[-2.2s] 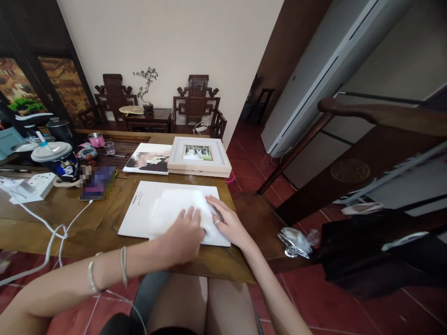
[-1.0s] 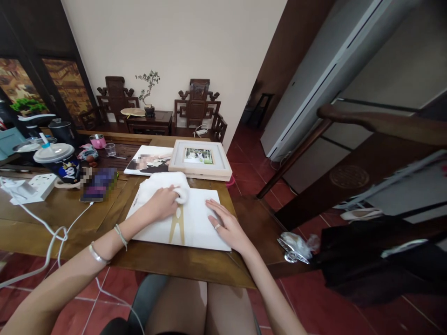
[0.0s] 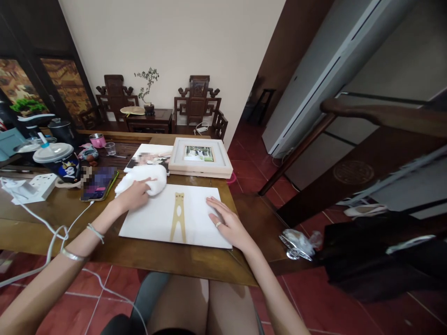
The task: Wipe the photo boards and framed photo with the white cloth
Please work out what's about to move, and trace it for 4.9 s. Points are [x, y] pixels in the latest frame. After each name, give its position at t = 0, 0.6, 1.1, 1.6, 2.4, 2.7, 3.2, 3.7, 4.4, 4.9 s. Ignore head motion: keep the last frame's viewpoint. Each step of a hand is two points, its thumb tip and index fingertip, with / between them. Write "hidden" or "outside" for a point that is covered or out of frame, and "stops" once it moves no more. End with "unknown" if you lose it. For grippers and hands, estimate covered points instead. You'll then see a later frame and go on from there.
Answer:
white fluffy cloth: [134, 232] [136, 228] [159, 181] [174, 222] [180, 227] [186, 199] [200, 243] [183, 185] [182, 204] [182, 187]
right hand: [209, 214]/[203, 202] [210, 214]/[203, 202] [210, 214]/[203, 201] [210, 214]/[204, 201] [214, 216]/[205, 201] [218, 205]/[212, 195] [227, 200]/[216, 192] [211, 213]/[205, 202] stops

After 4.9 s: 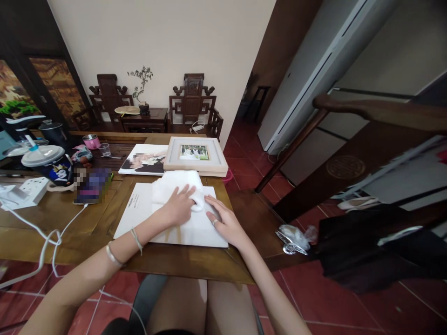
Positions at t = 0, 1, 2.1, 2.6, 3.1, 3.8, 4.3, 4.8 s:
white fluffy cloth: [177, 187] [174, 182] [153, 183] [132, 232] [130, 183] [122, 216] [139, 214] [142, 195]
left hand: [186, 210]/[193, 206] [186, 199]/[190, 198] [162, 200]/[170, 201] [127, 265]/[141, 274] [134, 200]/[142, 201] [123, 242]/[134, 247] [148, 241]/[156, 243] [146, 219]/[155, 223]

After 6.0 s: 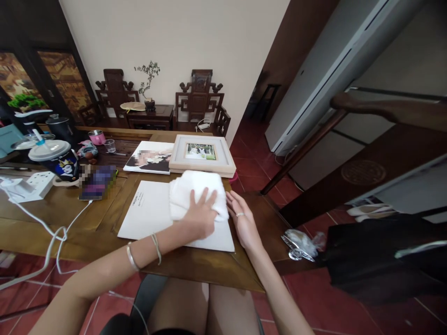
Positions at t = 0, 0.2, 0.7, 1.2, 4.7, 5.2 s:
white fluffy cloth: [198, 195] [205, 240] [126, 208] [122, 215] hidden [125, 224]
dark photo board with white back and gold stand: [159, 213] [159, 213] [159, 213] [181, 213] [115, 215] [122, 180]
white photo board with couple portrait: [150, 157] [150, 157] [150, 157] [150, 157] [146, 154] [138, 144]
left hand: [209, 222]/[212, 218] [226, 284]/[224, 273] [120, 238]/[135, 217] [134, 243]/[142, 234] [88, 234]/[95, 216] [106, 181]/[110, 178]
right hand: [234, 199]/[229, 191] [240, 198]/[229, 191] [190, 239]/[179, 220] [162, 267]/[163, 231] [149, 171]/[148, 165] [148, 152]/[149, 152]

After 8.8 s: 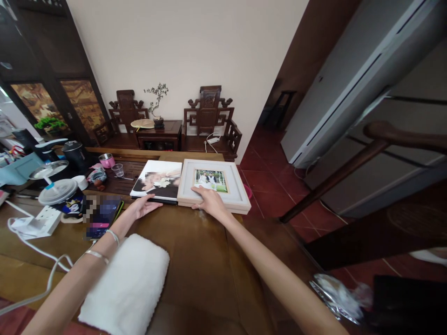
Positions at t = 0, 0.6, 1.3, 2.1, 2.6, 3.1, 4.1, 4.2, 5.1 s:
white fluffy cloth: [127, 284] [127, 284] [127, 284] [127, 284] [127, 284] [127, 284] [118, 292] [118, 290] [112, 286]
framed wedding photo on green lawn: [211, 181] [211, 181] [212, 180] [241, 200] [238, 240] [235, 284] [212, 278] [212, 276] [202, 270]
left hand: [155, 196]/[158, 199] [157, 192]/[153, 201] [188, 186]/[183, 186] [204, 209]/[202, 203] [181, 287]/[182, 264] [109, 330]/[131, 292] [117, 326]/[127, 298] [108, 327]/[126, 303] [110, 320]/[121, 317]
right hand: [193, 208]/[191, 189] [242, 186]/[241, 181] [240, 193]/[236, 190] [293, 229]/[289, 216] unknown

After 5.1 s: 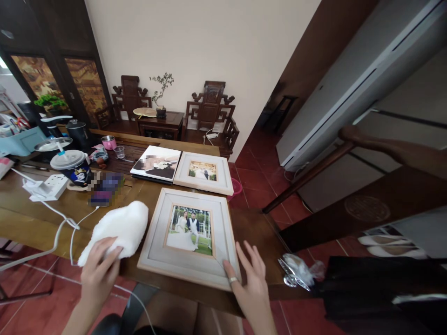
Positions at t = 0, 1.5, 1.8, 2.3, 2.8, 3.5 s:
white fluffy cloth: [117, 231] [290, 218] [227, 229] [199, 187] [201, 193] [222, 210]
framed wedding photo on green lawn: [190, 230] [192, 229] [189, 228] [180, 224] stops
left hand: [115, 255]/[124, 252] [165, 239]/[154, 218] [156, 228]/[154, 211] [148, 221]/[160, 210] [148, 222]/[161, 212] [150, 220]/[164, 214]
right hand: [227, 261]/[233, 244] [280, 228]/[306, 203] [243, 255]/[219, 228] [203, 208]/[189, 203] [201, 209]/[193, 211] [215, 228]/[209, 228]

